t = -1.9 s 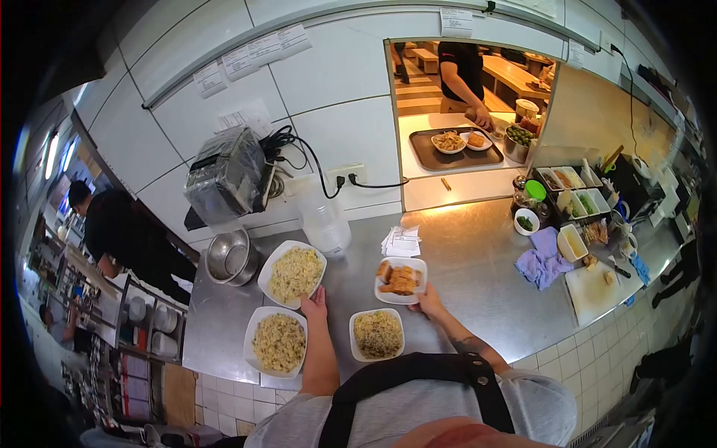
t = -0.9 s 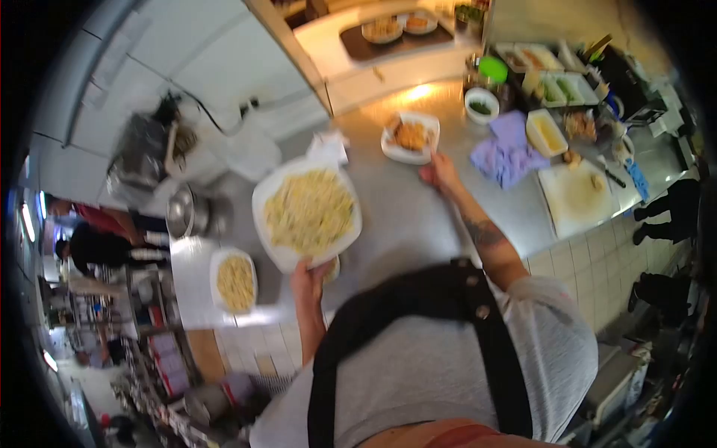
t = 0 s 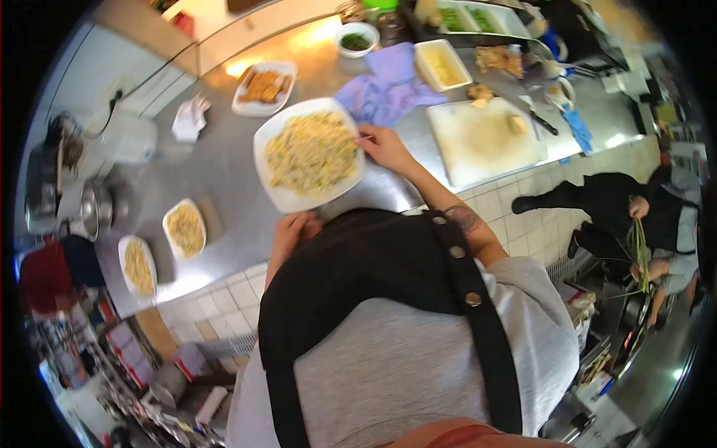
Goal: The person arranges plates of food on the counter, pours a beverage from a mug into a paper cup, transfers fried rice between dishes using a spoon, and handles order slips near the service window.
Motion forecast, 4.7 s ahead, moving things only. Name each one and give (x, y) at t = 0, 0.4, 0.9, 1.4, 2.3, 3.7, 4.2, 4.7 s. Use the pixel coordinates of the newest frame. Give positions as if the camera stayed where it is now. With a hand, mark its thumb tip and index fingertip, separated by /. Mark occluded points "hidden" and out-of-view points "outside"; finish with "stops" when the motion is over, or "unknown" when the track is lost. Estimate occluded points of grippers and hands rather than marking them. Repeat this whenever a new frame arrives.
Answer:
large white plate of fried rice: (310, 153) (308, 156) (308, 156) (308, 158) (311, 150) (321, 135) stops
white plastic rice spoon: hidden hidden hidden hidden hidden (324, 134) (330, 136) (309, 113)
left hand: (306, 214)/(313, 217) (257, 262)/(264, 272) (274, 234)/(283, 246) (275, 192)/(283, 199) (268, 173)/(279, 169) (320, 187)/(331, 186) (301, 173)/(315, 177) (313, 175)/(313, 170)
right hand: (361, 137)/(358, 128) (529, 38)/(527, 40) (547, 57)/(551, 63) (533, 36)/(537, 40) (560, 43)/(561, 49) (346, 164)/(343, 156) (347, 169)/(346, 156) (328, 129)/(325, 121)

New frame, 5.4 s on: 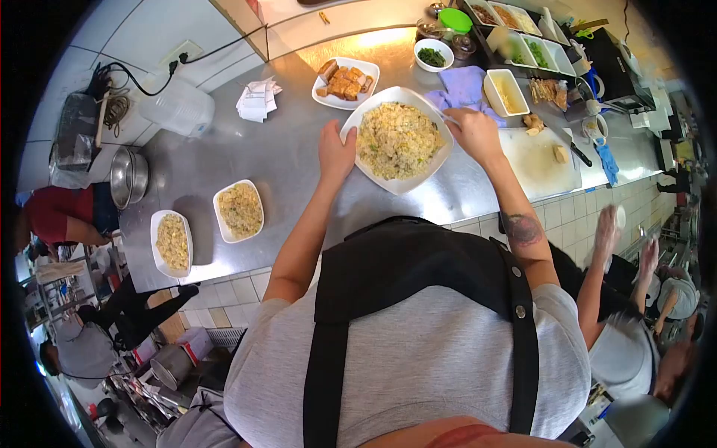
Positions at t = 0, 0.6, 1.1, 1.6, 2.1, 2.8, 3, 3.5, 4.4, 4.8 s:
large white plate of fried rice: (397, 140) (401, 140) (401, 140) (401, 140) (401, 140) (401, 140) (401, 140) (401, 140) (404, 114) (414, 114)
white plastic rice spoon: (444, 115) (452, 108) (542, 91) (583, 89) stops
left hand: (355, 130)/(342, 125) (392, 88)/(389, 91) (561, 132)/(563, 102) unknown
right hand: (450, 126)/(449, 118) (479, 138)/(478, 126) (599, 77)/(598, 77) unknown

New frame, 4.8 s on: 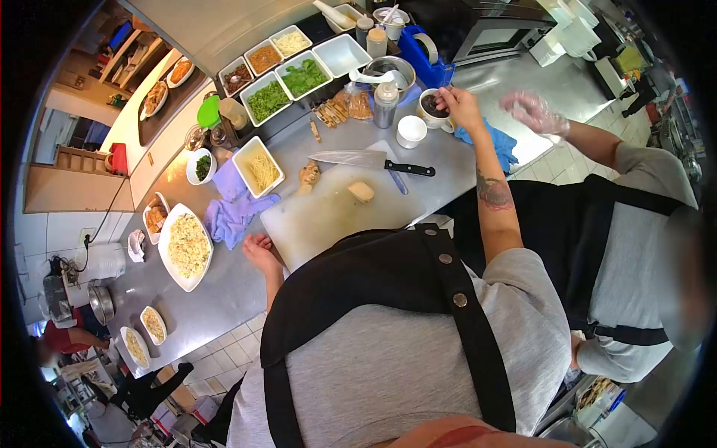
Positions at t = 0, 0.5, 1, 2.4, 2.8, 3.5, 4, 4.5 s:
left hand: (245, 241)/(251, 236) (259, 238)/(262, 237) (260, 238)/(263, 237) (260, 237)/(264, 237) (260, 237)/(263, 239) (259, 238)/(263, 237) (262, 236)/(266, 236) (273, 237)/(269, 239)

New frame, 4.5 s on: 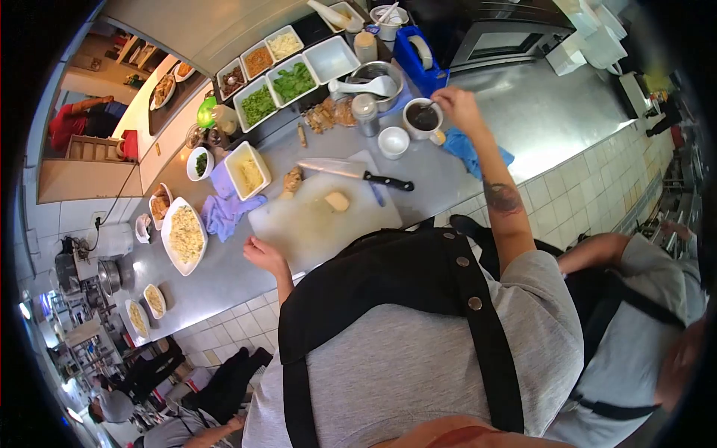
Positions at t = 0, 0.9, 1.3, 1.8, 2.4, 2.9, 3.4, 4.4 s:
black microwave door: (500, 43) (500, 43) (498, 57) (539, 75) (508, 77) stops
round white plate: hidden hidden hidden hidden hidden (611, 19) (611, 19) (583, 9)
left hand: (254, 238)/(252, 239) (542, 38)/(543, 17) (550, 52)/(552, 26) (566, 80)/(566, 55) (615, 77)/(605, 67) (590, 63)/(582, 60) (594, 69)/(586, 63) (582, 52)/(577, 53)
right hand: (436, 101)/(436, 98) (538, 59)/(546, 53) (544, 65)/(551, 57) (591, 85)/(588, 81) (599, 64)/(598, 65) (602, 40)/(598, 37) (567, 0)/(565, 4) (593, 23)/(594, 25)

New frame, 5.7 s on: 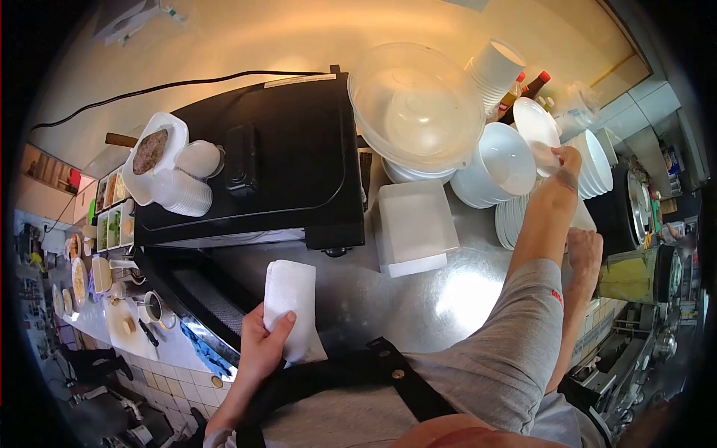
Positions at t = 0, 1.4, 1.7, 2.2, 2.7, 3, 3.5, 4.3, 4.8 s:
white paper napkin: (291, 308) (233, 371) (230, 340) (274, 312) (276, 312) (276, 312) (276, 312) hidden hidden
round white plate: (537, 132) (288, 300) stops
beige lidded ceramic pot: (241, 202) (241, 202) (241, 202) (241, 202) (241, 211) (251, 211) (245, 221) (280, 304) (306, 336)
left hand: (292, 315)/(294, 306) (221, 376)/(225, 369) (219, 358)/(224, 350) (250, 319)/(244, 314) (202, 188)/(193, 183) (202, 181)/(193, 177) (198, 208)/(192, 207) (234, 311)/(235, 310) (258, 343)/(264, 332)
right hand: (549, 147)/(555, 158) (299, 294)/(303, 282) (271, 306)/(274, 292) (277, 306)/(279, 283) (248, 197)/(258, 184) (264, 191)/(276, 180) (264, 230)/(272, 225) (313, 316)/(315, 310) (331, 352)/(330, 342)

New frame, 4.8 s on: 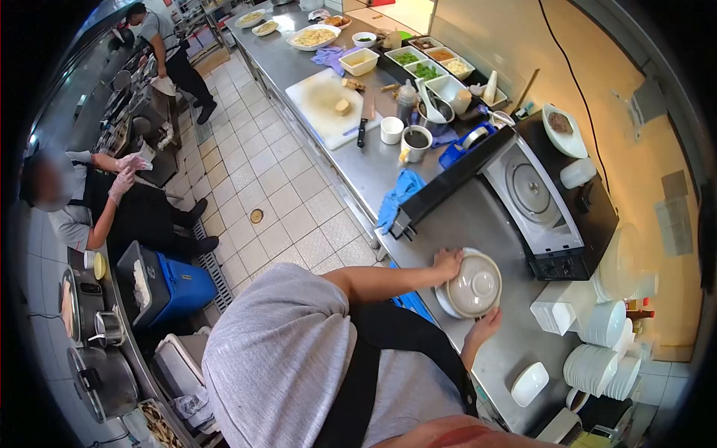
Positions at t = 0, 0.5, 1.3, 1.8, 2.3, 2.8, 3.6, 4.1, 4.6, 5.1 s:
large white plate of fried rice: (314, 37) (314, 37) (314, 37) (314, 37) (314, 37) (314, 37) (342, 27) (356, 25) stops
round white plate: (459, 288) (363, 300) (255, 129) (251, 72) (268, 49) (292, 32) (333, 22) (336, 16) stops
beige lidded ceramic pot: (474, 284) (366, 298) (249, 115) (250, 60) (268, 41) (294, 26) (336, 15) (342, 13) stops
white paper order slip: hidden hidden hidden hidden hidden hidden outside outside outside (273, 39)
left hand: (462, 251)/(461, 251) (349, 265)/(355, 264) (231, 119)/(242, 121) (236, 67)/(243, 69) (256, 43)/(261, 44) (283, 28)/(288, 29) (326, 17)/(330, 20) (323, 6)/(325, 10) outside (266, 36)/(271, 32)
right hand: (495, 308)/(493, 303) (393, 323)/(396, 315) (280, 110)/(282, 107) (271, 55)/(271, 55) (278, 34)/(281, 32) (289, 44)/(289, 49) (324, 32)/(326, 33) (318, 13)/(318, 19) outside (270, 36)/(272, 35)

